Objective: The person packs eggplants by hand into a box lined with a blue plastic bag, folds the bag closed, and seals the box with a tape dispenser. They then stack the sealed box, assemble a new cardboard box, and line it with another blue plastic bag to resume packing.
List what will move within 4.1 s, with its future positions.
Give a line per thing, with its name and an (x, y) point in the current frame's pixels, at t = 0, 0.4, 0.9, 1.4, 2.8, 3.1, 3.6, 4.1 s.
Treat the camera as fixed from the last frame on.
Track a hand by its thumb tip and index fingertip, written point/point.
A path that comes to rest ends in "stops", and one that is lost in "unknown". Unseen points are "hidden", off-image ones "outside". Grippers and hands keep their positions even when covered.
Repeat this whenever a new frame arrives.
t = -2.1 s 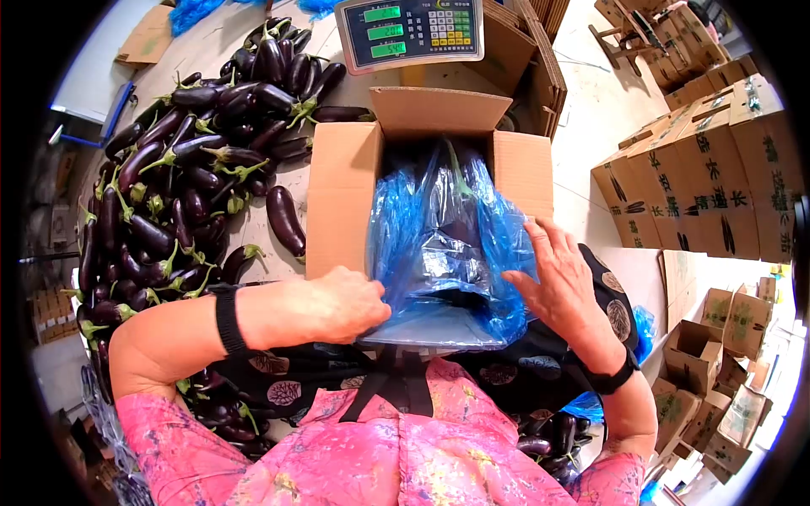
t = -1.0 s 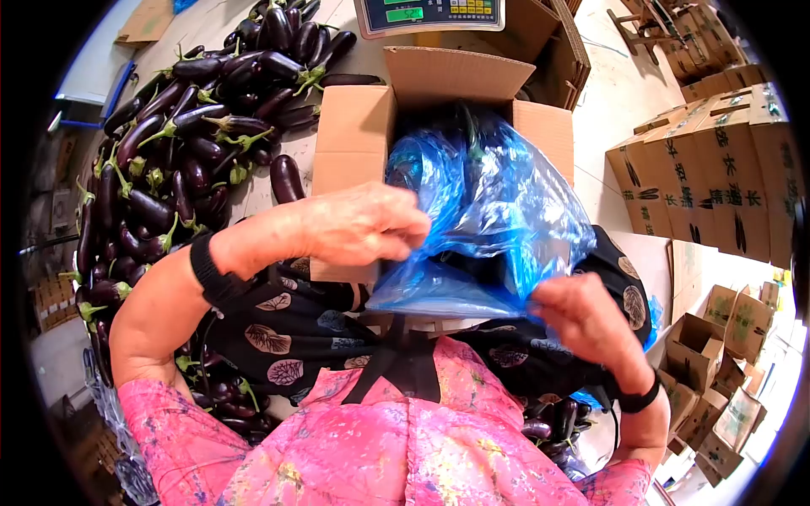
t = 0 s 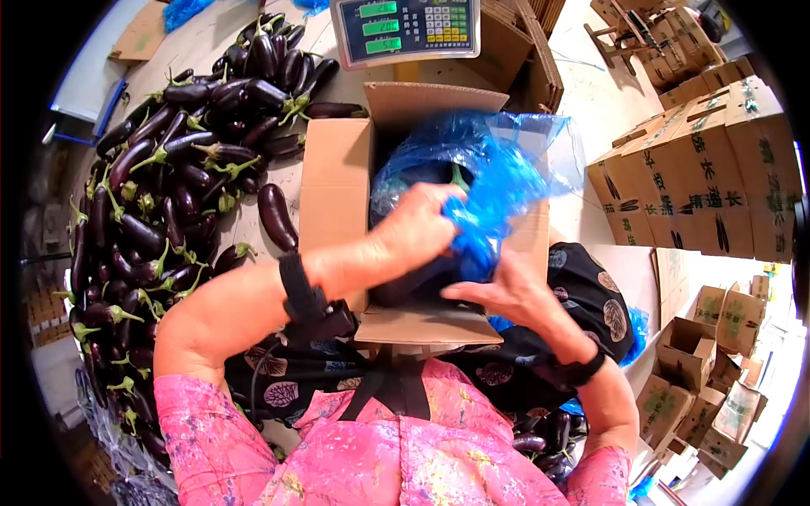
blue plastic liner bag: (462, 196) (471, 198) (432, 205) (430, 206) (419, 207) (423, 213) (427, 212) (427, 219)
left hand: (468, 225)/(474, 224) (535, 214)/(536, 111) (359, 188)/(366, 185) (455, 286)/(464, 273) (459, 286)/(473, 273) (431, 331)/(430, 323) (421, 259)/(428, 252) (427, 252)/(443, 240)
right hand: (448, 294)/(467, 244) (442, 242)/(446, 227) (446, 237)/(449, 235) (448, 237)/(451, 229) (417, 225)/(418, 226) (426, 273)/(425, 260) (438, 316)/(432, 306) (442, 198)/(455, 178)

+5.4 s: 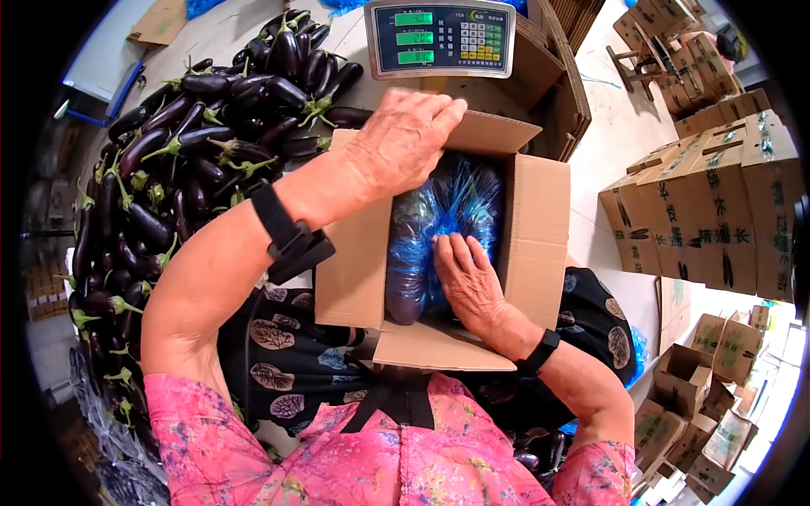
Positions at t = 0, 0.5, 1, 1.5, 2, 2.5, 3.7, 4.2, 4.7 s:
cardboard box with green print: (445, 240) (445, 245) (445, 239) (448, 238) (419, 236) (437, 230) (442, 236) (439, 239) (434, 232)
blue plastic liner bag: (440, 234) (446, 257) (458, 245) (458, 245) (458, 245) (458, 245) hidden hidden hidden
left hand: (436, 141)/(466, 106) (436, 248)/(471, 214) (443, 262)/(477, 221) (437, 285)/(477, 222) (352, 153)/(344, 99) (451, 199)/(443, 125) (452, 166)/(464, 129) (453, 171)/(462, 129) (469, 150)/(470, 129)
right hand: (452, 275)/(438, 240) (436, 317)/(435, 271) (464, 289)/(474, 274) (544, 259)/(550, 237) (446, 298)/(462, 250) (443, 266)/(455, 224) (477, 218)/(464, 157) (456, 220)/(478, 134) (542, 303)/(560, 265)

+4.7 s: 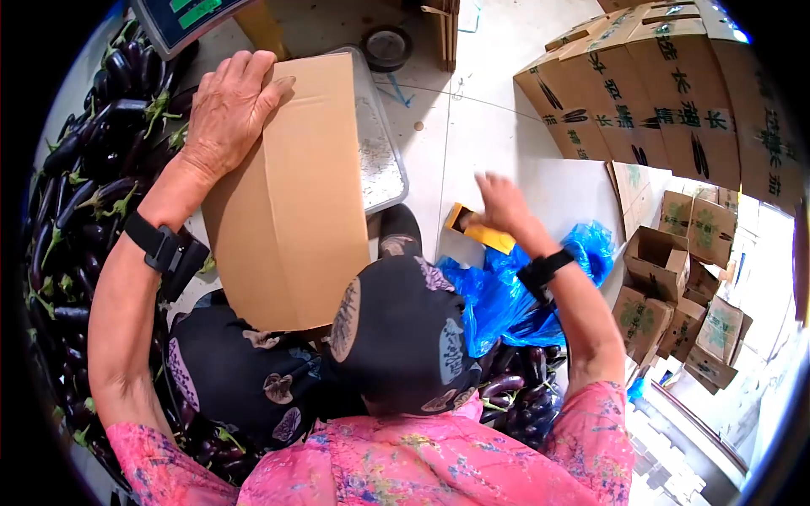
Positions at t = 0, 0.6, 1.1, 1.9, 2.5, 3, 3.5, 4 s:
cardboard box with green print: (289, 196) (292, 187) (298, 182) (298, 182) (298, 182) (298, 182) (281, 185) (279, 188)
yellow tape dispenser: (480, 229) (494, 199) (272, 102) (164, 200) (210, 231) (217, 219) (225, 214) (224, 211)
left hand: (276, 84)/(273, 57) (284, 83)/(277, 63) (181, 47)/(210, 25) (157, 163)/(180, 157) (146, 214)/(155, 216) (193, 196)/(194, 199) (247, 185)/(241, 179) (179, 127)/(172, 111)
right hand: (466, 225)/(477, 174) (480, 217)/(499, 180) (289, 183)/(322, 65) (252, 206)/(215, 133) (285, 232)/(258, 176) (289, 223)/(261, 168) (298, 223)/(261, 161) (309, 223)/(268, 162)

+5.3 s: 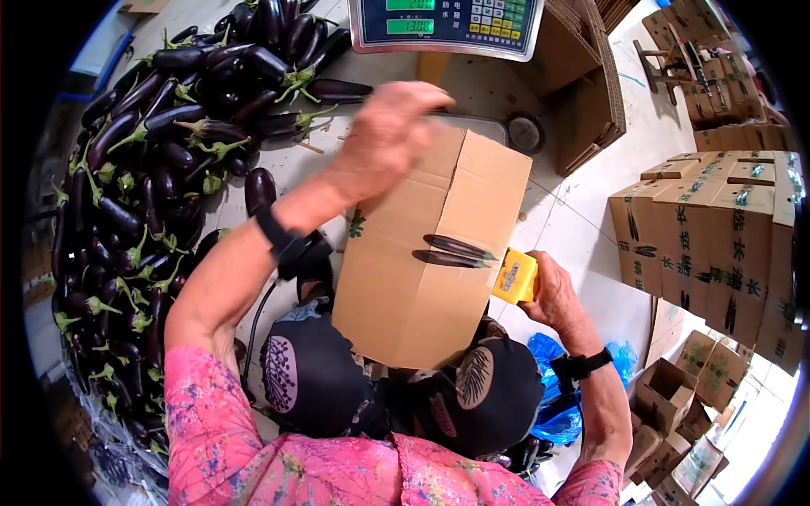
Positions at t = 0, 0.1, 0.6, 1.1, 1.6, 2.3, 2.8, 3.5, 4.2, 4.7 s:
cardboard box with green print: (428, 243) (427, 240) (453, 226) (408, 204) (410, 205) (434, 230) (410, 211) (375, 194) (358, 195) (360, 195)
yellow tape dispenser: (515, 277) (514, 277) (527, 260) (362, 182) (491, 238) (535, 269) (394, 201) (445, 228) (518, 282) (462, 228)
left hand: (437, 124)/(441, 100) (386, 128)/(395, 115) (407, 178)/(424, 186) (371, 129)/(384, 120) (358, 137)/(352, 123) (379, 150)/(410, 166) (381, 169)/(372, 122) (322, 135)/(331, 123) (317, 131)/(319, 132) (319, 129)/(325, 126)
right hand: (519, 291)/(526, 260) (515, 291)/(524, 260) (540, 294)/(559, 258) (405, 208)/(413, 169) (508, 265)/(528, 236) (528, 287)/(548, 255) (440, 245)/(458, 204) (479, 263)/(499, 225) (519, 299)/(536, 280) (457, 233)/(456, 221)

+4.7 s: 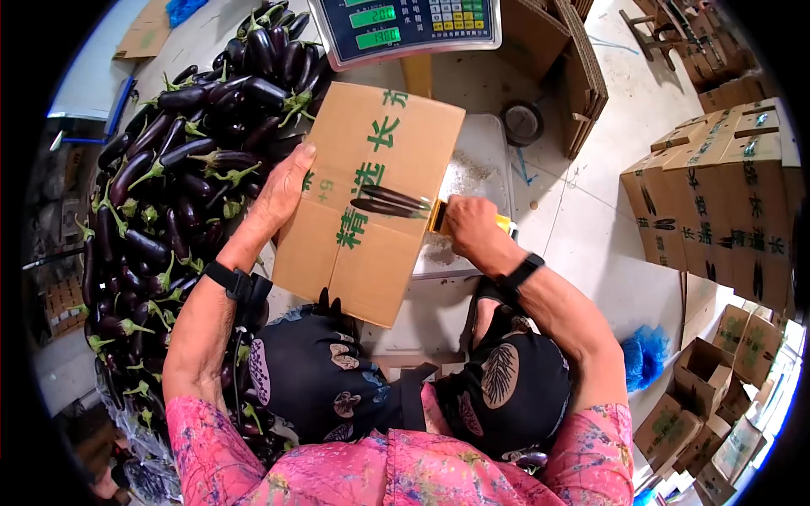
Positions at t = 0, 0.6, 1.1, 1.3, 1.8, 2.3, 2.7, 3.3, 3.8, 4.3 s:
cardboard box with green print: (367, 202) (472, 233) (411, 239) (421, 209) (436, 201) (439, 213) (449, 213) stops
yellow tape dispenser: (466, 221) (589, 201) (480, 182) (568, 199) (537, 242) (531, 278) (557, 237) (425, 189) (375, 207) (349, 200)
left hand: (309, 146)/(319, 142) (467, 233)/(487, 182) (334, 222)/(358, 230) (298, 180)/(309, 188) (422, 163)/(406, 113) (484, 194)/(471, 146) (457, 145)/(455, 120) (341, 165)/(361, 172) (244, 187)/(247, 190) (279, 192)/(286, 199)
right hand: (461, 227)/(459, 215) (594, 184)/(582, 176) (478, 174)/(472, 161) (594, 182)/(544, 160) (541, 242)/(532, 214) (532, 276)/(528, 243) (541, 272)/(572, 210) (412, 247)/(443, 175) (390, 248)/(401, 191) (365, 231)/(371, 183)

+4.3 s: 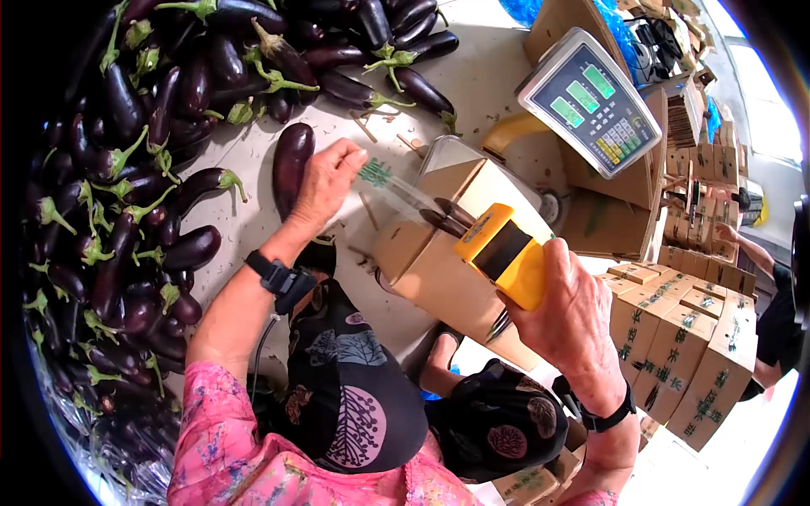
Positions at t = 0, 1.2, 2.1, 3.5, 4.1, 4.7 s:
cardboard box with green print: (462, 259) (470, 259) (481, 264) (486, 268) (504, 286) (495, 278)
yellow tape dispenser: (505, 256) (516, 269) (559, 303) (547, 338) (520, 336) (529, 336)
left hand: (364, 154)/(361, 165) (402, 195)/(399, 189) (501, 187)/(494, 151) (553, 306)/(581, 277) (554, 306)/(584, 280) (560, 306)/(588, 278)
right hand: (509, 293)/(546, 264) (505, 295)/(533, 256) (565, 332)/(591, 303) (526, 343)/(546, 327) (513, 349)/(526, 341) (511, 350)/(535, 329)

